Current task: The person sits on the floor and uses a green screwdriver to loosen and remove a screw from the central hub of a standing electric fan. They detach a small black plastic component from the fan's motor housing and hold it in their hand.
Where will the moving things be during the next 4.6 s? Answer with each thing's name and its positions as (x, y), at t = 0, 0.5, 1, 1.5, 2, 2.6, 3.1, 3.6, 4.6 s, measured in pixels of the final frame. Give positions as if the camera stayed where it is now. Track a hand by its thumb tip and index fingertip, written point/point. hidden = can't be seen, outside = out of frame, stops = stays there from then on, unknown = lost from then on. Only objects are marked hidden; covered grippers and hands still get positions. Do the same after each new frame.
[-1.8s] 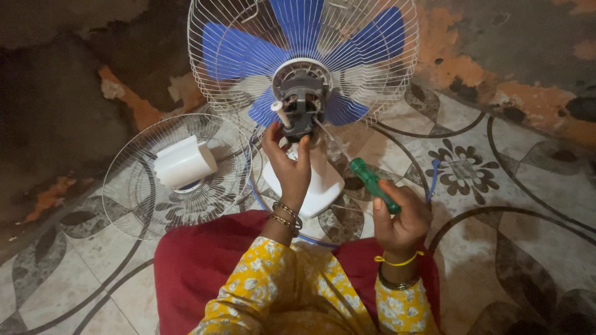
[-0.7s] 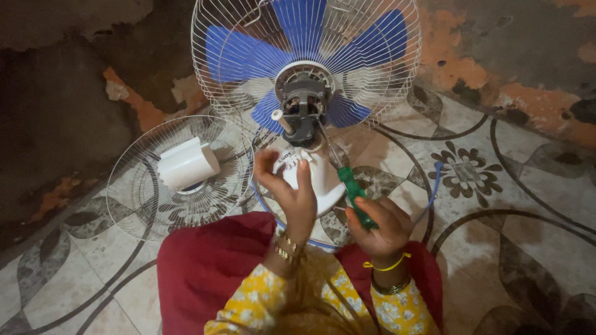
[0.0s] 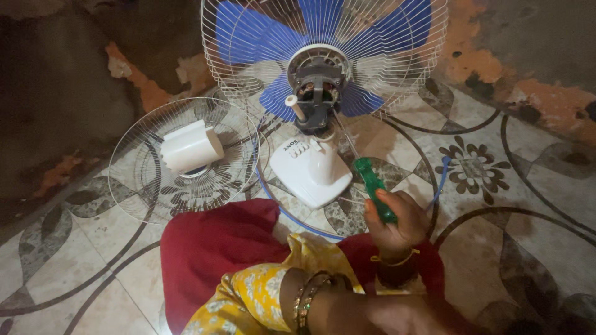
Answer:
green-handled screwdriver: (367, 173) (365, 173) (354, 171) (354, 169) (366, 168) stops
left hand: outside outside (339, 165)/(351, 161) (343, 162)/(357, 167) (359, 171)/(372, 173) (354, 171)/(376, 167) (352, 174)/(368, 175) (352, 173)/(365, 178) (361, 172)/(365, 171)
right hand: (371, 198)/(383, 192) (367, 198)/(382, 189) (350, 197)/(362, 189) (344, 204)/(355, 180) (366, 205)/(369, 179) (371, 210)/(364, 186) (361, 216)/(360, 188) (367, 217)/(363, 187) (388, 205)/(361, 192)

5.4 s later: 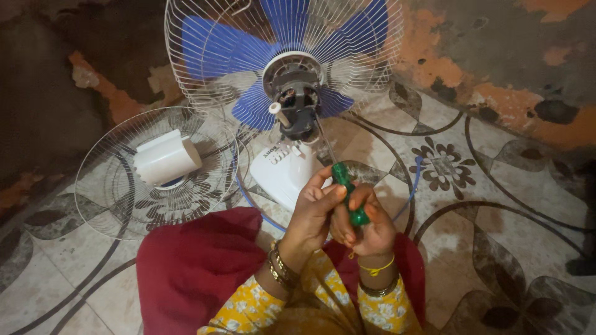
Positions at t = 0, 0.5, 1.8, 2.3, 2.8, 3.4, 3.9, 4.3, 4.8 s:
green-handled screwdriver: (341, 176) (340, 176) (343, 175) (341, 176) (338, 178) (333, 180) (357, 177) (355, 179) (334, 183)
left hand: (341, 190)/(340, 169) (328, 182)/(344, 169) (343, 187)/(344, 168) (342, 190)/(344, 164) (342, 185)/(342, 159) (338, 191)/(335, 160) (325, 181)/(308, 146) (325, 181)/(299, 142) (321, 183)/(333, 169)
right hand: (374, 207)/(356, 207) (348, 222)/(337, 205) (335, 223)/(342, 185) (329, 213)/(346, 181) (336, 226)/(342, 197) (332, 215)/(345, 196) (358, 201)/(377, 195) (358, 199)/(376, 195) (333, 209)/(346, 202)

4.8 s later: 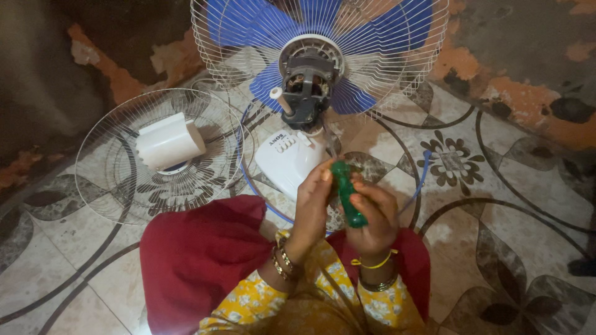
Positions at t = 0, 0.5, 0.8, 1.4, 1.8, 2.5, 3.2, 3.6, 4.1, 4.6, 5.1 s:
left hand: (328, 173)/(341, 159) (336, 183)/(338, 158) (334, 183)/(339, 159) (327, 176)/(337, 153) (330, 173)/(341, 155) (332, 176)/(346, 160) (328, 176)/(341, 158) (327, 176)/(340, 158) stops
right hand: (340, 201)/(355, 195) (338, 204)/(339, 200) (336, 206)/(338, 202) (325, 205)/(346, 194) (341, 205)/(362, 202) (335, 207)/(359, 212) (331, 209)/(351, 211) (331, 208)/(351, 211) (331, 208)/(348, 211) (331, 210)/(348, 212) (338, 206)/(333, 207)

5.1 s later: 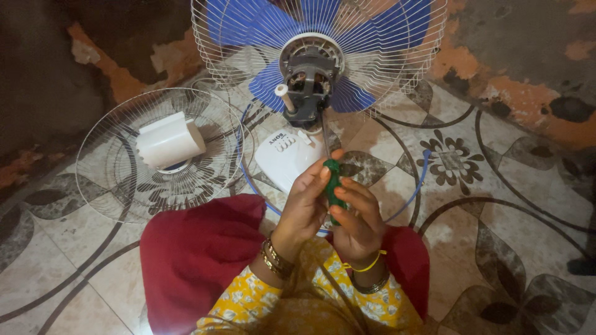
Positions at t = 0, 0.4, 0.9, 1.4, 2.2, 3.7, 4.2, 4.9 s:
right hand: (339, 204)/(334, 205) (329, 208)/(348, 203) (337, 211)/(342, 211) (323, 217)/(350, 210) (320, 221)/(350, 210) (331, 218)/(341, 211) (323, 224)/(356, 207) (317, 225)/(350, 208)

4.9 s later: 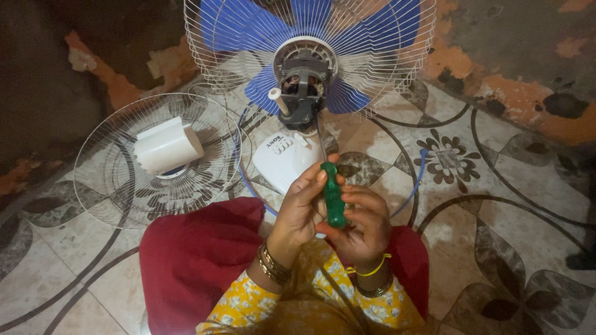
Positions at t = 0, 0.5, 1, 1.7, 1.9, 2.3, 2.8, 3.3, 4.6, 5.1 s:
green-handled screwdriver: (330, 172) (328, 173) (326, 172) (325, 172) (326, 174) (324, 174) (323, 174) (323, 173) (340, 175) (344, 177)
left hand: (321, 175)/(335, 159) (317, 171)/(333, 158) (317, 171)/(332, 157) (315, 171)/(332, 157) (316, 173)/(332, 159) (314, 172)/(332, 159) (315, 172)/(331, 159) (313, 171)/(331, 157) (302, 157)/(287, 129) (303, 159)/(279, 129)
right hand: (313, 226)/(346, 209) (313, 230)/(348, 208) (321, 221)/(324, 215) (320, 221)/(332, 213) (312, 228)/(342, 203) (318, 223)/(329, 213) (307, 232)/(332, 211) (317, 219)/(324, 212) (338, 210)/(355, 201) (342, 211)/(360, 204)

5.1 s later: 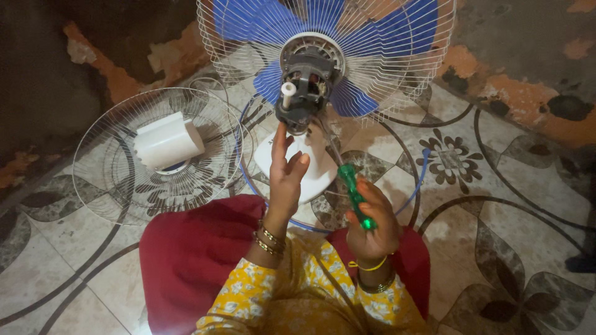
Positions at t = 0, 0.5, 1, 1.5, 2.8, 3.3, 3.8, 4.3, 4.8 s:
green-handled screwdriver: (348, 175) (343, 174) (339, 173) (338, 171) (327, 172) (329, 172) (341, 174) (334, 170) (339, 165)
left hand: (306, 156)/(283, 126) (327, 172)/(335, 162) (339, 181)/(340, 165) (334, 180)/(340, 159) (322, 175)/(337, 155) (324, 174)/(334, 155) (338, 180)/(348, 160) (332, 174)/(342, 154) (339, 171)/(346, 149)
right hand: (346, 209)/(364, 203) (341, 209)/(357, 202) (335, 208)/(350, 199) (345, 206)/(359, 207) (330, 219)/(324, 219) (329, 207)/(352, 199) (331, 193)/(345, 183) (324, 191)/(335, 178) (330, 191)/(344, 177)

